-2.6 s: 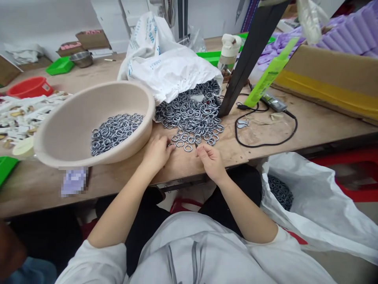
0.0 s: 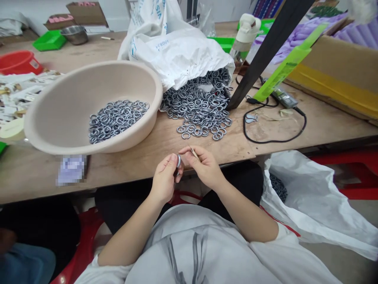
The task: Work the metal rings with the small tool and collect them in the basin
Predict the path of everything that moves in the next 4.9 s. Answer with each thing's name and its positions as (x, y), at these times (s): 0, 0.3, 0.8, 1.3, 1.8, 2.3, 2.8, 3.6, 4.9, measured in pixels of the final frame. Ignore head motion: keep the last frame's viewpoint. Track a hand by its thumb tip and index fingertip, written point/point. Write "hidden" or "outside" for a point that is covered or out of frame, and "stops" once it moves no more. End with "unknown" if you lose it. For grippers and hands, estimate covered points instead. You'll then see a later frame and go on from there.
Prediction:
small knife with white handle: (194, 152) (183, 168) (199, 136) (191, 148) (195, 149) (190, 151) (185, 169) (187, 147) (186, 130)
small bunch of metal rings: (178, 161) (177, 161) (184, 175) (169, 167) (181, 165) (181, 166) (179, 166) (171, 163) (109, 109)
left hand: (178, 153)/(179, 167) (178, 151)/(178, 168) (185, 163)/(181, 181) (169, 152)/(176, 159) (179, 154)/(186, 168) (180, 156)/(181, 176) (180, 158)/(178, 177) (169, 148)/(174, 156) (111, 117)/(116, 107)
right hand: (185, 156)/(181, 156) (179, 171)/(187, 175) (193, 139)/(198, 148) (179, 149)/(182, 155) (186, 149)/(185, 160) (185, 155)/(181, 158) (180, 172)/(184, 180) (176, 148)/(179, 151) (181, 135)/(184, 129)

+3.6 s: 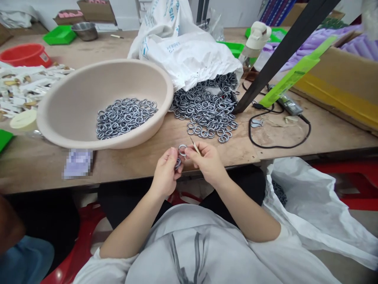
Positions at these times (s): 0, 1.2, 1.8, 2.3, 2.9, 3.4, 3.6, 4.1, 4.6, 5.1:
small knife with white handle: (196, 148) (192, 131) (201, 144) (197, 154) (193, 165) (191, 138) (193, 138) (202, 155) (200, 150) (191, 162)
small bunch of metal rings: (178, 162) (126, 106) hidden hidden hidden hidden hidden hidden hidden hidden
metal ring: hidden hidden (188, 150) (187, 159) (186, 158) (125, 108) hidden hidden hidden hidden
left hand: (178, 147)/(181, 156) (128, 113)/(131, 104) (189, 154)/(187, 155) (195, 156)/(192, 166) (187, 153)/(181, 173) (133, 110)/(140, 112) (132, 110)/(131, 107) (190, 153)/(189, 166) (189, 153)/(186, 172) (193, 160)/(186, 177)
right hand: (185, 147)/(187, 150) (188, 135)/(190, 130) (190, 143)/(196, 151) (187, 163)/(187, 156) (187, 168)/(194, 173) (190, 141)/(192, 139) (195, 140)/(194, 140) (192, 158)/(192, 155) (196, 156)/(193, 161) (191, 157)/(193, 167)

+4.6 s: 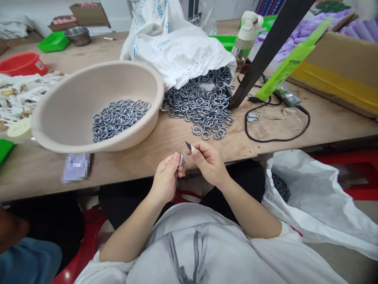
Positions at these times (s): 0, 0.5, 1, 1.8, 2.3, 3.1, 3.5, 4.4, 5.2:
small knife with white handle: (192, 148) (185, 160) (197, 128) (192, 153) (198, 134) (192, 154) (186, 164) (195, 136) (193, 150)
handful of metal rings: hidden hidden hidden (182, 161) (193, 185) (183, 159) (179, 158) (171, 163) (180, 164)
left hand: (180, 151)/(180, 171) (185, 158)/(180, 176) (121, 113)/(117, 100) (182, 153)/(182, 169) (190, 168)/(186, 186) (181, 153)/(182, 166) (179, 149)/(176, 166) (173, 149)/(179, 155) (182, 152)/(181, 170)
right hand: (187, 154)/(187, 159) (184, 156)/(188, 165) (197, 130)/(197, 130) (188, 155)/(188, 162) (194, 139)/(196, 146) (182, 158)/(182, 155) (180, 167)/(188, 170) (185, 139)/(185, 145) (188, 157)/(186, 159)

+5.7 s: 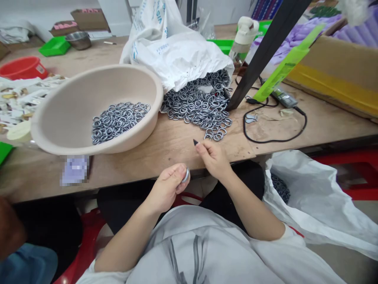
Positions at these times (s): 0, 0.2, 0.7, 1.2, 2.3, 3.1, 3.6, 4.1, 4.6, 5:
small knife with white handle: (197, 144) (205, 136) (197, 152) (192, 159) (218, 138) (208, 141) (198, 151) (195, 153) (194, 159) (194, 164)
handful of metal rings: (185, 175) (178, 168) (183, 160) (185, 162) (177, 168) (183, 168) (182, 158) (186, 162) (188, 163) (182, 163)
left hand: (185, 161)/(180, 181) (182, 158)/(184, 168) (183, 153)/(184, 159) (186, 156)/(187, 165) (181, 160)/(178, 177) (189, 155)/(187, 159) (182, 153)/(183, 161) (184, 153)/(186, 166) (187, 156)/(188, 167) (185, 154)/(182, 168)
right hand: (195, 146)/(197, 155) (201, 139)/(205, 137) (189, 152)/(187, 155) (185, 161)/(182, 158) (209, 139)/(212, 141) (202, 143)/(201, 145) (190, 154)/(189, 157) (187, 154)/(185, 156) unknown

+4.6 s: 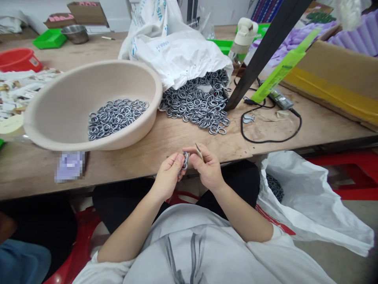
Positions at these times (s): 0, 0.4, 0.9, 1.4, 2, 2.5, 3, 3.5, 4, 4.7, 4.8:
small knife with white handle: (192, 157) (192, 162) (193, 145) (195, 148) (192, 155) (200, 155) (199, 148) (188, 167) (214, 125) (198, 135) (199, 131)
handful of metal rings: (185, 161) (180, 161) (187, 166) (179, 162) (182, 167) (186, 157) (184, 166) (182, 168) (89, 102) hidden hidden
left hand: (185, 154)/(186, 165) (183, 151)/(180, 166) (187, 157)/(183, 172) (178, 150)/(181, 168) (181, 153)/(185, 169) (185, 152)/(189, 155) (185, 154)/(187, 164) (187, 158)/(185, 170) (105, 95)/(104, 84) (187, 141)/(187, 143) (189, 138)/(189, 140)

